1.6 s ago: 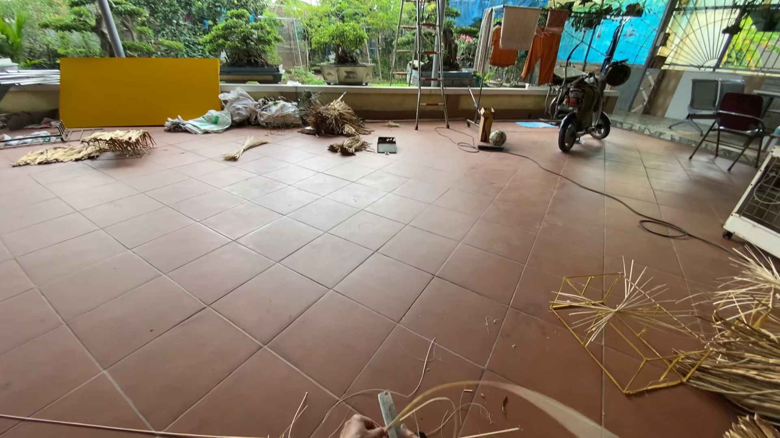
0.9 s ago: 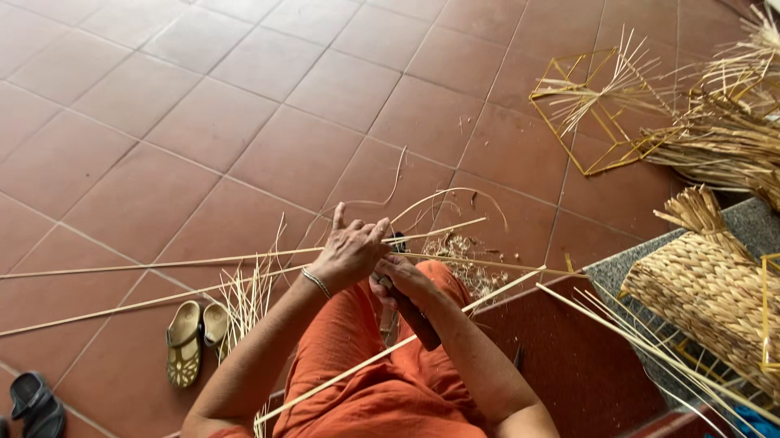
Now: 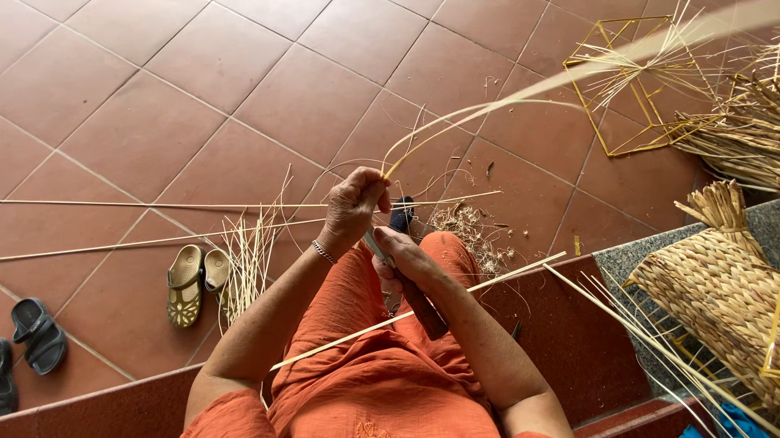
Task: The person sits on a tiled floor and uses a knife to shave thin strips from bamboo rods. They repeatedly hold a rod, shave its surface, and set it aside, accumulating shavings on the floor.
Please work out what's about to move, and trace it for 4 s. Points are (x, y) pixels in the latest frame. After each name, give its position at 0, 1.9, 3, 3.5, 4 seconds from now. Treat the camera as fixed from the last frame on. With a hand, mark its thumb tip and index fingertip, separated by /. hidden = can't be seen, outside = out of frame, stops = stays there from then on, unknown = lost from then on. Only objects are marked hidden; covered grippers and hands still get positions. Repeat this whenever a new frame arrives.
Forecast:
wooden-handled knife: (405, 283) hidden (427, 283) (450, 280) (467, 265)
straight bamboo rod: (417, 310) (390, 272) (529, 126) (536, 176) (518, 199)
left hand: (395, 169)/(399, 170) (324, 323)/(324, 322) (392, 263)/(404, 261) (378, 293)/(391, 289) (321, 316)/(336, 310)

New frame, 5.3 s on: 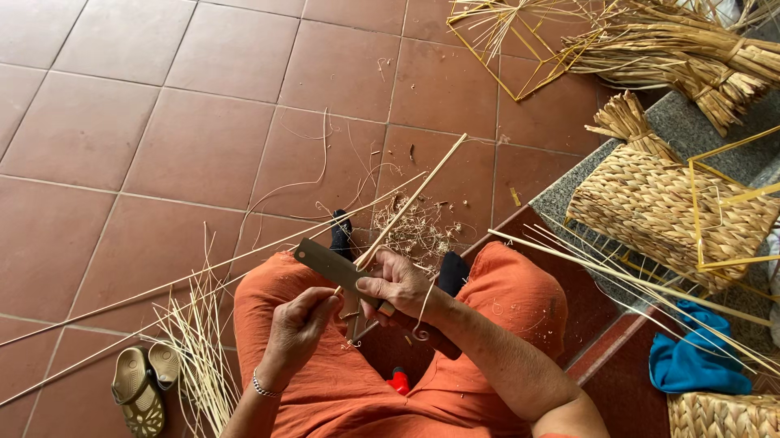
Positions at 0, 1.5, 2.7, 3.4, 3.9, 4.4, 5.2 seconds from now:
wooden-handled knife: (375, 298) (467, 226) (399, 278) (416, 259) (464, 228) (377, 305) (402, 276)
straight bamboo rod: (347, 280) (262, 333) (330, 312) (290, 351) (270, 345) (312, 324) (303, 328)
left hand: (336, 302)/(340, 296) (260, 340)/(265, 328) (321, 328)/(327, 326) (271, 368)/(281, 361) (260, 360)/(270, 356) (304, 336)/(316, 333) (297, 342)/(307, 337)
right hand: (362, 280)/(364, 275) (461, 198)/(449, 186) (386, 261)/(380, 252) (411, 238)/(406, 230) (461, 199)/(451, 192) (364, 289)/(346, 262) (389, 252)/(383, 218)

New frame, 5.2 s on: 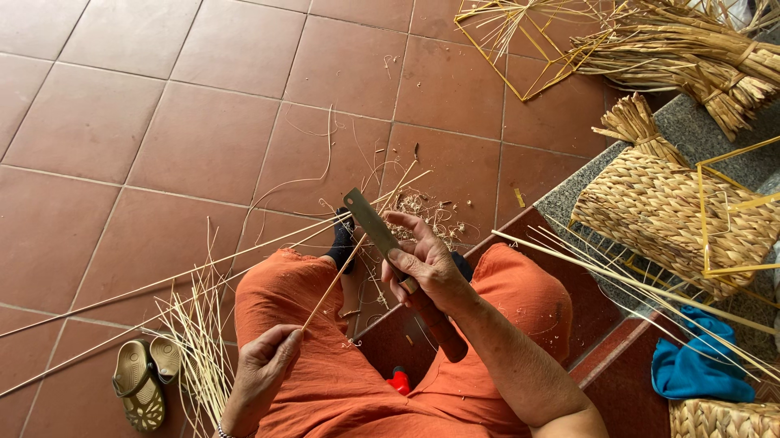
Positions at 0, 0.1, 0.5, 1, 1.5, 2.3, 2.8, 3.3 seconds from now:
wooden-handled knife: (405, 276) (406, 275) (483, 220) (444, 249) (529, 231) (401, 295) (433, 245) (473, 216)
straight bamboo rod: (305, 326) (306, 327) (297, 322) (293, 307) (392, 237) (150, 277) (318, 240) (417, 196)
left hand: (298, 340)/(308, 334) (300, 339)/(310, 334) (291, 334)/(303, 332) (282, 313)/(291, 318) (251, 325)/(257, 317) (266, 239)/(266, 235) (313, 284)/(315, 272) (283, 313)/(293, 306)
right hand: (393, 252)/(387, 217) (392, 252)/(382, 219) (481, 196)/(484, 173) (436, 222)/(428, 183) (547, 182)/(543, 146) (386, 269)/(360, 245) (423, 215)/(401, 196) (473, 183)/(452, 161)

